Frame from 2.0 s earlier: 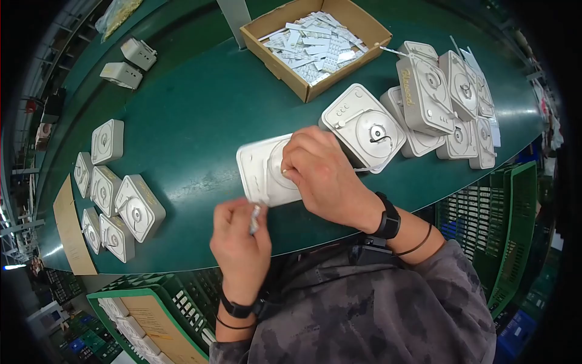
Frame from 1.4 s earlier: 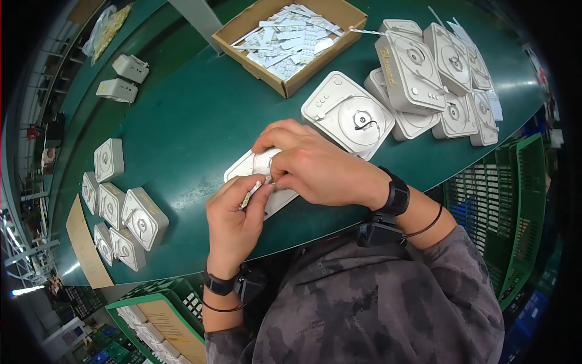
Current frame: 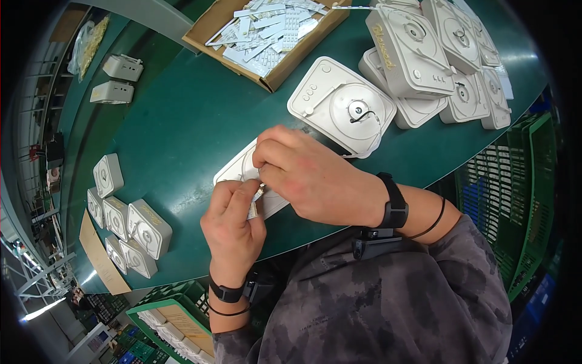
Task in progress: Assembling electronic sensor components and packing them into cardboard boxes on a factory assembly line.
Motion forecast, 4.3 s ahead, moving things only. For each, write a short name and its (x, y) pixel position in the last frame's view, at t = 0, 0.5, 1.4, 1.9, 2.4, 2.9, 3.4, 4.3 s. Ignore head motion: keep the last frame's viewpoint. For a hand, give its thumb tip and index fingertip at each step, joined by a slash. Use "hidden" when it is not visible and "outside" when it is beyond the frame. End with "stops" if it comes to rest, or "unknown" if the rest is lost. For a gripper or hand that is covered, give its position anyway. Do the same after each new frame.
white turntable-style speaker: (254, 177) (257, 175) (252, 178) (475, 88) (502, 64) (497, 71) stops
white turntable-style speaker: (112, 93) (112, 93) (112, 93) (112, 93) (123, 68) (131, 125) (179, 195) (172, 190)
white turntable-style speaker: (123, 67) (123, 67) (123, 67) (123, 67) (123, 67) (141, 24) (168, 22) (212, 118)
bunch of white LED strips: (254, 206) (266, 207) (220, 207) (175, 202) (154, 179) (138, 159) (187, 235) (193, 223)
left hand: (251, 203)/(257, 183) (256, 202)/(261, 186) (225, 194)/(228, 185) (174, 182)/(184, 178) (124, 45)/(128, 63) (130, 130)/(133, 131) (187, 225)/(191, 217) (203, 207)/(170, 204)
right hand: (280, 185)/(271, 180) (277, 187)/(271, 173) (293, 192)/(270, 175) (496, 140)/(513, 109) (500, 57)/(498, 46) (131, 56)/(140, 19) (176, 29)/(191, 11) (244, 116)/(228, 135)

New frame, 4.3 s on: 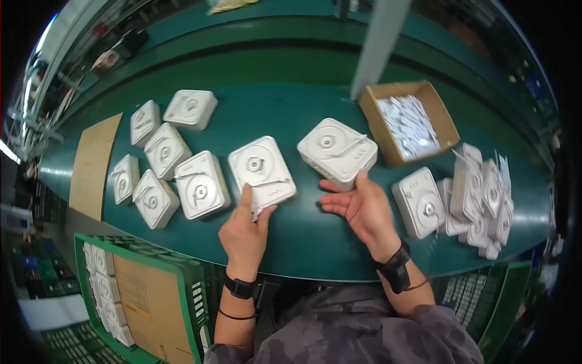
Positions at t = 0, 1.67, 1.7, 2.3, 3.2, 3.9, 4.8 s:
white turntable-style speaker: (262, 175) (278, 174) stops
white turntable-style speaker: (337, 152) (351, 227) (351, 227) (353, 229) (363, 227) (363, 227) (356, 228)
bunch of white LED strips: (254, 215) (319, 231) (319, 231) (320, 234) (297, 255) (322, 261) (317, 241)
white LED strip: hidden hidden hidden hidden (362, 239) (369, 246) (348, 224)
left hand: (272, 208)/(247, 185) (328, 219)/(327, 209) (328, 220)/(326, 210) (328, 223)/(330, 211) (324, 261)/(321, 240) (348, 252)/(345, 246) (335, 226)/(335, 220)
right hand: (363, 168)/(334, 171) (359, 219)/(359, 211) (358, 220)/(358, 211) (358, 222)/(361, 223) (375, 239)/(380, 235) (364, 247)/(367, 243) (354, 226)/(358, 219)

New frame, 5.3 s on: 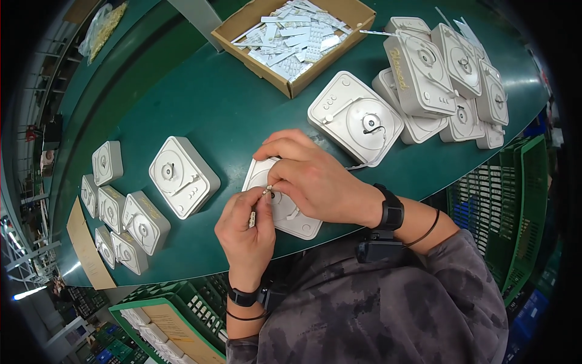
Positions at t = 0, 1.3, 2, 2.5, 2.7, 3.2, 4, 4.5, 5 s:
white turntable-style speaker: (184, 177) (184, 177) (184, 177) (184, 177) (185, 175) (231, 186) (244, 192) stops
white turntable-style speaker: (284, 196) (282, 196) (283, 194) (278, 194) (243, 151) (222, 104) stops
bunch of white LED strips: (253, 217) (254, 220) (270, 216) (188, 215) (183, 217) (233, 242) (266, 231) (248, 257) (269, 258)
white LED strip: (266, 190) (264, 194) (271, 194) (244, 197) (220, 163) (181, 98) stops
white LED strip: hidden hidden hidden hidden hidden hidden hidden (288, 237) (278, 258)
left hand: (264, 196)/(262, 192) (261, 200)/(262, 188) (266, 207)/(269, 187) (198, 201)/(180, 194) (189, 196)/(170, 192) (254, 232)/(232, 212) (270, 227)/(258, 214) (228, 255)/(230, 251) (267, 236)/(261, 227)
right hand: (280, 186)/(280, 182) (284, 188)/(278, 183) (284, 191)/(278, 180) (302, 237)/(278, 195) (256, 195)/(233, 150) (243, 241)/(223, 231) (277, 221)/(277, 215) (299, 208)/(302, 204) (277, 240)/(279, 234)

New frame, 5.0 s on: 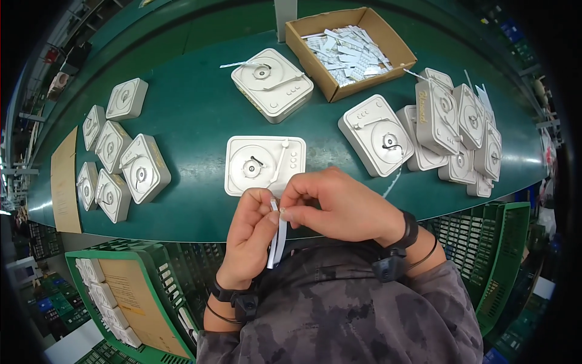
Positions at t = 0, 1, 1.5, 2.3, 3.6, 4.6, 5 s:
white turntable-style speaker: (266, 167) (266, 167) (266, 167) (266, 167) (295, 169) (302, 172) (301, 170)
bunch of white LED strips: (274, 233) (270, 229) (271, 264) (249, 217) (236, 200) (252, 195) (247, 201)
white LED strip: (282, 235) (297, 233) (304, 210) (272, 225) (251, 215) (266, 194) (251, 194)
left hand: (276, 213)/(274, 202) (294, 215)/(290, 213) (286, 254)/(278, 254) (271, 214)/(266, 212) (246, 188)/(249, 182) (270, 188)/(271, 191) (260, 197)/(257, 199)
right hand: (289, 215)/(291, 211) (302, 210)/(302, 208) (315, 198)/(313, 198) (277, 202)/(274, 198) (282, 194)/(281, 182) (281, 188)/(285, 182) (288, 184)/(285, 178)

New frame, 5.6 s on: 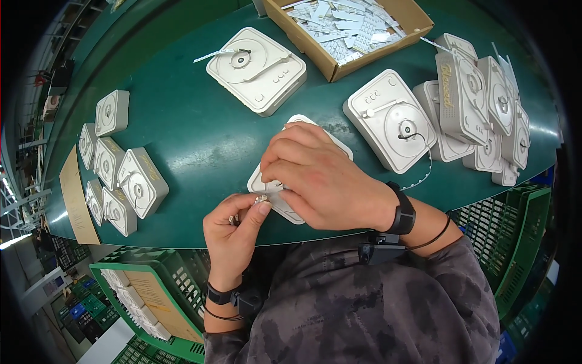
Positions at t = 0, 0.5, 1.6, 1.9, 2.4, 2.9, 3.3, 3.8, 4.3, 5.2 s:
white turntable-style speaker: (299, 169) (299, 169) (298, 168) (297, 170) (298, 171) (300, 171) (300, 171) (300, 168) (221, 168) (177, 75)
white turntable-style speaker: (142, 182) (142, 182) (142, 182) (142, 182) (142, 182) (142, 182) (142, 182) (142, 182) (142, 180) (247, 170)
bunch of white LED strips: (236, 218) (263, 230) (253, 208) (251, 211) (255, 213) (261, 216) (262, 215) (263, 208) (137, 219) (234, 217)
white LED strip: (260, 199) (273, 208) (269, 202) (267, 200) (270, 195) (269, 197) (270, 196) (267, 193) (200, 131) (130, 63)
left hand: (266, 205)/(264, 199) (274, 204)/(267, 195) (268, 191)/(268, 188) (266, 198)/(263, 193) (268, 198)/(267, 191) (259, 204)/(267, 192) (262, 203)/(270, 190) (265, 192)/(270, 183) (135, 204)/(140, 194) (241, 201)/(242, 190)
right hand: (280, 192)/(283, 184) (286, 194)/(298, 193) (285, 188)/(285, 184) (287, 183)/(285, 181) (288, 188)/(282, 183) (287, 193)/(281, 181) (287, 190)/(283, 179) (287, 191)/(281, 176) (240, 208)/(212, 164) (248, 159)/(240, 139)

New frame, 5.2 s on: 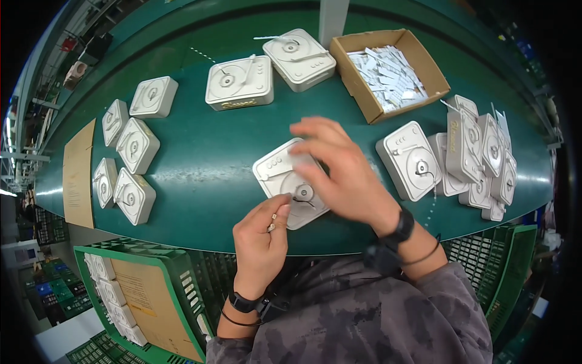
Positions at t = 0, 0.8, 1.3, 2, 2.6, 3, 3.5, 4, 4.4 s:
bunch of white LED strips: (272, 223) (271, 247) (262, 237) (257, 231) (275, 239) (264, 228) (270, 230) (273, 227) (276, 226)
left hand: (283, 208)/(284, 199) (293, 229)/(289, 228) (284, 218)/(280, 211) (281, 213)/(280, 208) (288, 217)/(290, 207) (283, 210)/(281, 206) (284, 212)/(284, 205) (285, 214)/(286, 208) (285, 214)/(290, 205)
right hand: (302, 171)/(299, 152) (333, 216)/(328, 204) (302, 211)/(304, 204) (303, 205)/(300, 203) (307, 208)/(310, 210) (303, 205)/(301, 202) (305, 205)/(301, 200) (307, 206)/(296, 200) (308, 205)/(302, 201)

